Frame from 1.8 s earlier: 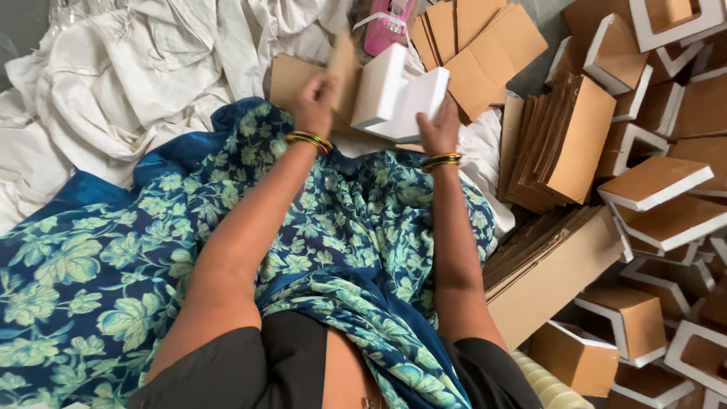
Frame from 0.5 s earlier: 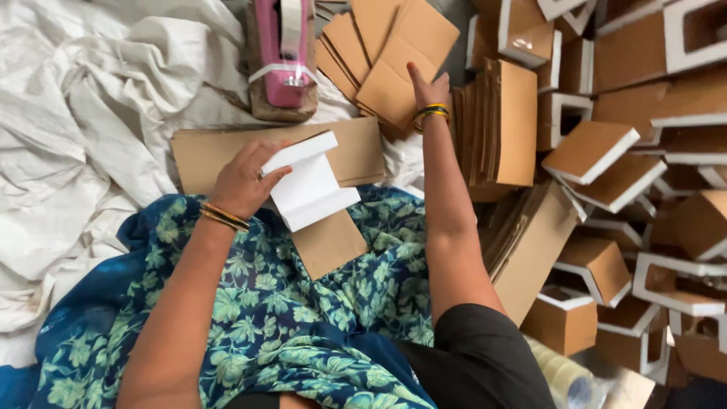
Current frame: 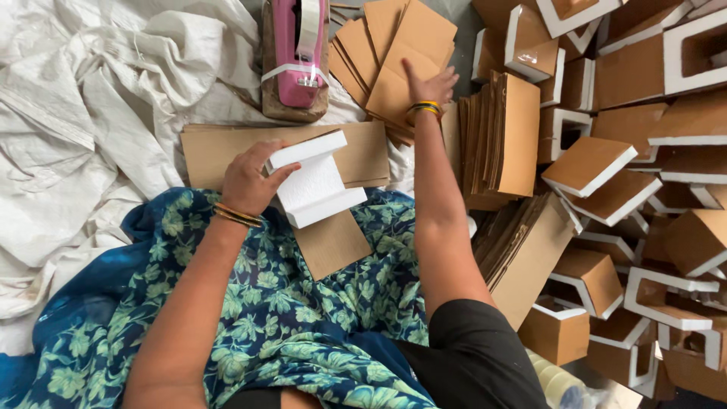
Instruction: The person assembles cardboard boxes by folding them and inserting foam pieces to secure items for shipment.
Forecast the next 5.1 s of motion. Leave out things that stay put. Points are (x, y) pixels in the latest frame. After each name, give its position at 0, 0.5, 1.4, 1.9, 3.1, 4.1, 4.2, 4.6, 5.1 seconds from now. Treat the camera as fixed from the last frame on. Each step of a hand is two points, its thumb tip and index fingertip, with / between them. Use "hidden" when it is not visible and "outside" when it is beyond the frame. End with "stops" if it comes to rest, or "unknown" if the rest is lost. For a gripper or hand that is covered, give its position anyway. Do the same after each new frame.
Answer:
white U-shaped foam piece: (315, 182) (311, 179) (310, 173) (312, 178) (315, 184) (292, 177) (296, 168) (295, 158) (299, 149)
long brown cardboard strip: (329, 233) (326, 233) (325, 231) (325, 238) (326, 239) (292, 237) (295, 232) (294, 221) (295, 216)
short creased brown cardboard piece: (411, 61) (431, 74) (438, 83) (451, 86) (313, 184) (296, 182) (301, 174) (301, 160) (302, 151)
left hand: (298, 166)/(281, 144) (296, 166)/(281, 145) (296, 160)/(282, 137) (296, 163)/(280, 140) (290, 168)/(288, 152) (309, 166)/(296, 105) (303, 156)/(303, 109) (299, 132)/(303, 115) (298, 128)/(303, 106)
right hand: (406, 61)/(451, 65) (416, 99)/(462, 91) (434, 108)/(474, 94) (421, 118)/(472, 99) (319, 202)/(323, 199) (310, 157)/(306, 128) (308, 151)/(311, 119) (347, 86)/(343, 72) (337, 124)/(338, 125)

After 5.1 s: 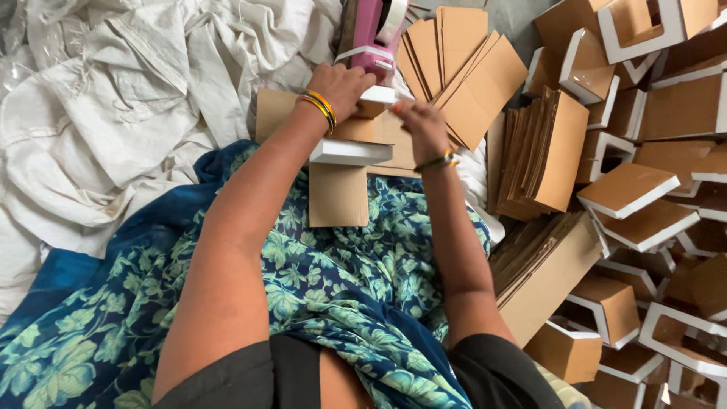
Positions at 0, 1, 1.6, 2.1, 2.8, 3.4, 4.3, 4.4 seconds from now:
white U-shaped foam piece: (354, 125) (359, 139) (363, 141) (374, 157) (364, 146) stops
long brown cardboard strip: (338, 187) (339, 194) (344, 197) (351, 215) (345, 204) stops
short creased brown cardboard piece: (357, 127) (361, 143) (366, 146) (376, 161) (365, 149) stops
left hand: (357, 105)/(367, 85) (377, 127)/(365, 107) (361, 111)/(367, 105) (378, 120)/(384, 115) (375, 59)/(363, 62) (347, 127)/(334, 76) (341, 95)/(338, 91) (336, 96)/(332, 80)
right hand: (395, 106)/(395, 108) (389, 92)/(384, 94) (380, 132)/(377, 120) (394, 140)/(397, 111) (382, 134)/(383, 109) (387, 132)/(384, 109) stops

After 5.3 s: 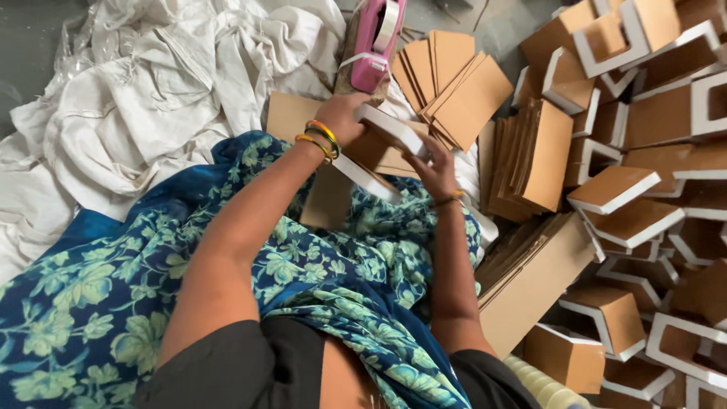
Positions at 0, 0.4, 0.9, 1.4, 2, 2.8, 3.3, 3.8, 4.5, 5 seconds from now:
white U-shaped foam piece: (377, 150) (393, 143) (375, 140) (365, 146) (360, 137) (355, 126) (365, 122) (366, 123) (365, 135) (365, 135)
long brown cardboard strip: (329, 193) (367, 142) (347, 133) (357, 109) (358, 130) (353, 126) (363, 122) (364, 123) (363, 135) (363, 135)
short creased brown cardboard piece: (371, 148) (387, 156) (374, 151) (371, 156) (359, 139) (350, 127) (367, 123) (361, 124) (359, 136) (357, 137)
left hand: (365, 123)/(371, 96) (387, 125)/(391, 110) (367, 119)/(364, 111) (364, 118)/(363, 107) (354, 114)/(370, 91) (376, 39)/(362, 44) (354, 110)/(342, 79) (357, 105)/(344, 76) (346, 109)/(333, 94) (346, 125)/(349, 101)
right hand: (404, 153)/(418, 125) (402, 145)/(417, 105) (383, 137)/(391, 118) (379, 128)/(396, 92) (375, 134)/(378, 106) (374, 121)/(380, 97) (383, 115)/(386, 92) (384, 119)/(385, 96) (384, 125)/(385, 102) (381, 127)/(379, 103)

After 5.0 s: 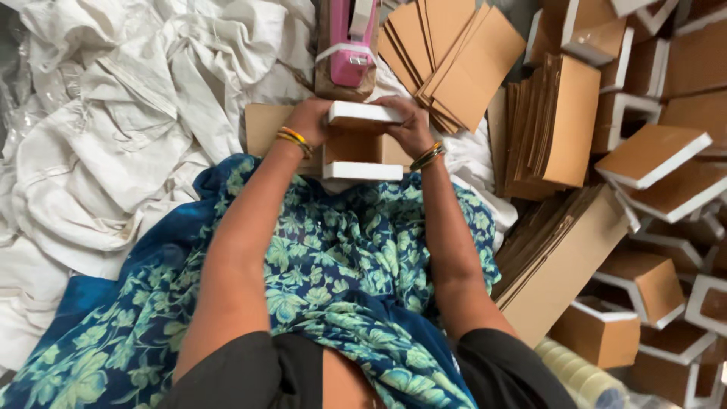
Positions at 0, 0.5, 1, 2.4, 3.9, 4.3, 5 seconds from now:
white U-shaped foam piece: (362, 141) (350, 130) (348, 125) (352, 129) (355, 123) (356, 112) (371, 107)
long brown cardboard strip: (360, 141) (350, 132) (348, 128) (352, 131) (357, 123) (358, 112) (371, 107)
short creased brown cardboard piece: (354, 144) (355, 135) (354, 128) (358, 133) (360, 134) (360, 128) (371, 112)
left hand: (341, 132)/(341, 107) (352, 101)/(355, 84) (351, 99)/(355, 82) (349, 100)/(353, 93) (341, 143)/(323, 96) (346, 103)/(343, 75) (364, 84)/(354, 82)
right hand: (378, 129)/(374, 105) (386, 102)/(384, 76) (384, 91)/(381, 95) (374, 105)/(370, 100) (358, 131)/(381, 75) (381, 104)/(374, 76) (373, 116)/(370, 119)

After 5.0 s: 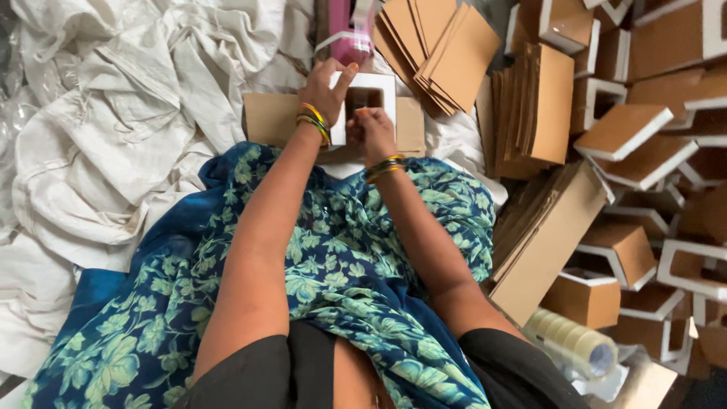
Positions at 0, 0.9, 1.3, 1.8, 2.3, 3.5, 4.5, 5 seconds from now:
white U-shaped foam piece: (363, 100) (359, 110) (362, 125) (359, 143) (357, 170) (370, 171) (344, 154) hidden
long brown cardboard strip: (363, 100) (359, 110) (362, 125) (360, 119) (350, 142) (360, 173) (344, 159) hidden
short creased brown cardboard piece: (363, 105) (360, 116) (363, 140) (362, 156) (356, 185) (367, 171) (356, 156) hidden
left hand: (355, 76)/(344, 74) (343, 102)/(341, 83) (347, 118)/(346, 99) (344, 138)/(340, 116) (340, 170)/(333, 154) (346, 142)/(354, 133) (277, 153)/(274, 148) (162, 48)/(154, 34)
right hand: (363, 108)/(361, 111) (337, 127)/(331, 115) (373, 69)/(373, 68) (359, 111)/(361, 109) (350, 124)/(362, 106) (357, 133)/(338, 138) (347, 204)/(347, 175) (438, 187)/(448, 170)

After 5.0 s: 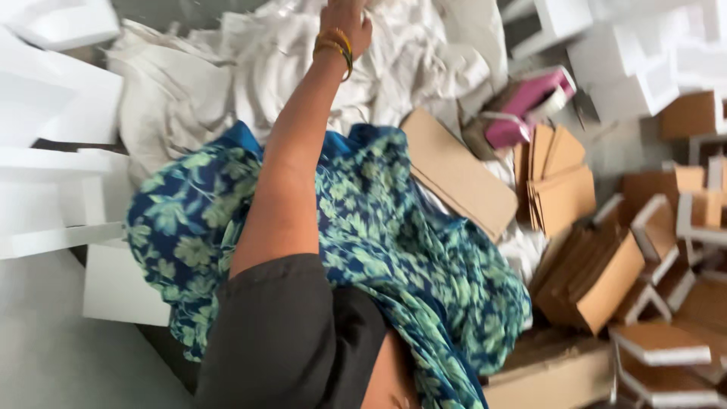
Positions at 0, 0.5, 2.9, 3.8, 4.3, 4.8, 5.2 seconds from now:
white U-shaped foam piece: hidden hidden hidden (452, 158) (442, 147) (429, 138) (437, 147)
long brown cardboard strip: (457, 173) (457, 173) (457, 173) (405, 133) (412, 133) (418, 135) (428, 134)
left hand: (370, 21)/(371, 11) outside unknown
right hand: (495, 232)/(510, 224) (491, 223)/(504, 218) (475, 185)/(488, 175) (459, 175)/(511, 162) (455, 164)/(495, 136) (477, 174)/(488, 170) (470, 171)/(465, 167)

